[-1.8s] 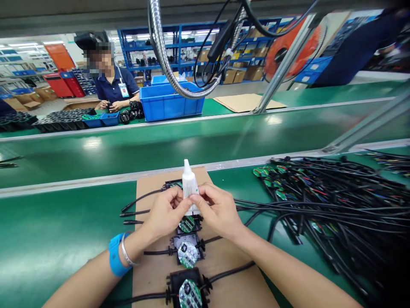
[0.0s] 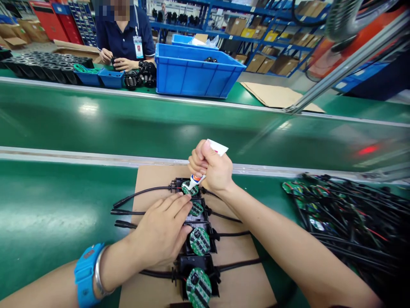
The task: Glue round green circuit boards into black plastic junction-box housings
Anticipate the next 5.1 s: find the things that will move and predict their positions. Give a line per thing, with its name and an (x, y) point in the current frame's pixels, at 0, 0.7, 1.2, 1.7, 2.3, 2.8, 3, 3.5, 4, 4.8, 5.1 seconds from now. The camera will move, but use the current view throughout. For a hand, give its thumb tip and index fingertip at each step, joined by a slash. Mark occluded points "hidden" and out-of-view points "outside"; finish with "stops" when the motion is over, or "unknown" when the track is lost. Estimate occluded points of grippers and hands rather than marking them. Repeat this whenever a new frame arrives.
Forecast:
white glue tube: (206, 164) (214, 167) (217, 165) (215, 184) (223, 192) (221, 185) (222, 187) (240, 230) (247, 249) (249, 243) (288, 303)
left hand: (190, 227)/(194, 205) (189, 227)/(194, 205) (189, 227)/(194, 206) (186, 248)/(201, 229) (186, 247)/(199, 229) (186, 248)/(200, 231) (186, 247)/(199, 230) (189, 301)/(202, 269) (183, 295)/(201, 269) (181, 289)/(200, 266) outside
right hand: (207, 138)/(204, 160) (219, 139)/(214, 161) (220, 143)/(216, 163) (216, 159)/(213, 181) (223, 167)/(222, 190) (220, 162)/(219, 184) (225, 163)/(223, 184) (243, 212)/(236, 234) (248, 236)/(245, 254) (254, 232)/(247, 246) (308, 287)/(289, 305)

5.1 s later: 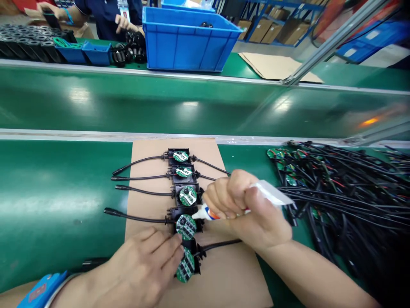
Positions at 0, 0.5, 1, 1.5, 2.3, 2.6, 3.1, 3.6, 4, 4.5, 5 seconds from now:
white glue tube: (240, 204) (212, 224) (223, 227) (218, 220) (215, 274) (223, 284) (230, 281) (228, 270) (280, 304) (162, 237) (241, 141)
left hand: (176, 266)/(188, 247) (174, 275)/(188, 252) (172, 272)/(187, 251) (170, 270)/(186, 251) (173, 277)/(177, 257) (175, 276)/(177, 256) (174, 275)/(178, 255) (172, 276)/(176, 253) (172, 286)/(179, 259) (164, 240)/(158, 224) (173, 216)/(175, 211)
right hand: (251, 187)/(242, 208) (209, 219)/(211, 234) (224, 220)/(225, 237) (215, 221)/(216, 232) (218, 297)/(216, 297) outside (234, 298)/(234, 302) (231, 291)/(231, 295) unknown

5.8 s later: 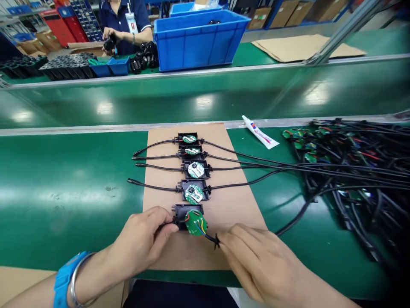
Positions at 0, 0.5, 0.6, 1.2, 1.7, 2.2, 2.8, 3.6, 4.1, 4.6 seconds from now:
round green circuit board with cables: (195, 222) (188, 215) (187, 214) (187, 214) (186, 215) (191, 215) (191, 211) (191, 210) (186, 212) (189, 225)
left hand: (172, 224)/(171, 229) (174, 216)/(175, 219) (173, 215)/(174, 219) (169, 216)/(174, 222) (167, 216)/(177, 212) (178, 230)/(188, 231) (175, 232)/(200, 220) (182, 236)/(201, 217) (168, 216)/(172, 216) (171, 200)/(175, 196)
right hand: (229, 245)/(219, 243) (203, 231)/(201, 230) (199, 231)/(193, 220) (205, 236)/(189, 214) (202, 237)/(192, 219) (213, 232)/(212, 242) (210, 216)/(216, 232) (213, 213)/(204, 218) (172, 235)/(174, 216) (217, 204)/(205, 195)

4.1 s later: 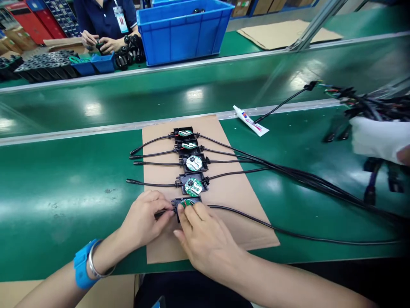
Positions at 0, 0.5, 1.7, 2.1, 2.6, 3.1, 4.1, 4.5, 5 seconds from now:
round green circuit board with cables: (188, 204) (194, 218) stops
round green circuit board with cables: (193, 187) (193, 187) (192, 181) (192, 182) (191, 183) (193, 183) (196, 176) stops
left hand: (170, 209)/(174, 209) (172, 194)/(176, 190) (179, 182)/(181, 186) (181, 179)/(177, 192) (172, 187)/(174, 188) (180, 192)/(188, 183) (185, 197)/(203, 181) (185, 195)/(205, 183) (177, 183)/(186, 176)
right hand: (177, 227)/(177, 209) (217, 193)/(205, 186) (209, 193)/(198, 185) (203, 197)/(194, 186) (204, 196)/(195, 187) (211, 195)/(199, 187) (216, 187)/(214, 193) (215, 178)/(211, 181) (218, 179)/(211, 184)

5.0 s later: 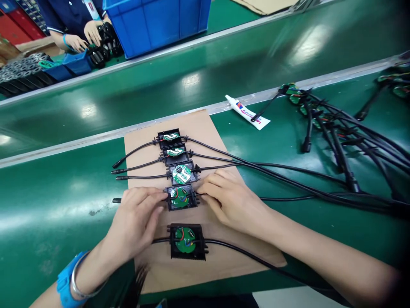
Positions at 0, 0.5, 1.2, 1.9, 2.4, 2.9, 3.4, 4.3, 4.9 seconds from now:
left hand: (159, 204)/(170, 195) (162, 199)/(166, 202) (164, 181)/(168, 181) (171, 177)/(173, 180) (165, 177)/(170, 178) (169, 184)/(178, 175) (179, 186)/(184, 187) (174, 185)/(191, 179) (175, 188)/(193, 175)
right hand: (206, 195)/(200, 199) (167, 216)/(173, 214) (215, 176)/(212, 181) (198, 187)/(190, 179) (194, 188)/(189, 179) (196, 189)/(192, 184) (204, 183)/(202, 187) (199, 171)/(204, 188) (203, 172)/(201, 173)

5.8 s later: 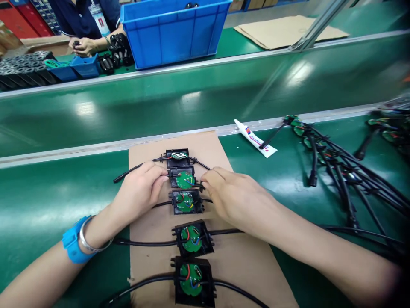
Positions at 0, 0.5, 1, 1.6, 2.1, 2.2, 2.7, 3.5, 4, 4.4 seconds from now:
left hand: (164, 177)/(167, 176) (165, 175)/(168, 175) (161, 174)/(165, 177) (165, 177)/(168, 174) (172, 189)/(180, 188) (172, 189)/(180, 188) (171, 189)/(178, 190) (170, 189)/(187, 179) (163, 168)/(174, 159) (160, 152)/(159, 152)
right hand: (216, 187)/(205, 185) (191, 182)/(189, 178) (188, 183)/(182, 177) (189, 185)/(185, 181) (199, 186)/(198, 189) (196, 181)/(195, 187) (194, 179)/(197, 185) (195, 179)/(195, 182) (200, 164)/(198, 163) (205, 161)/(204, 165)

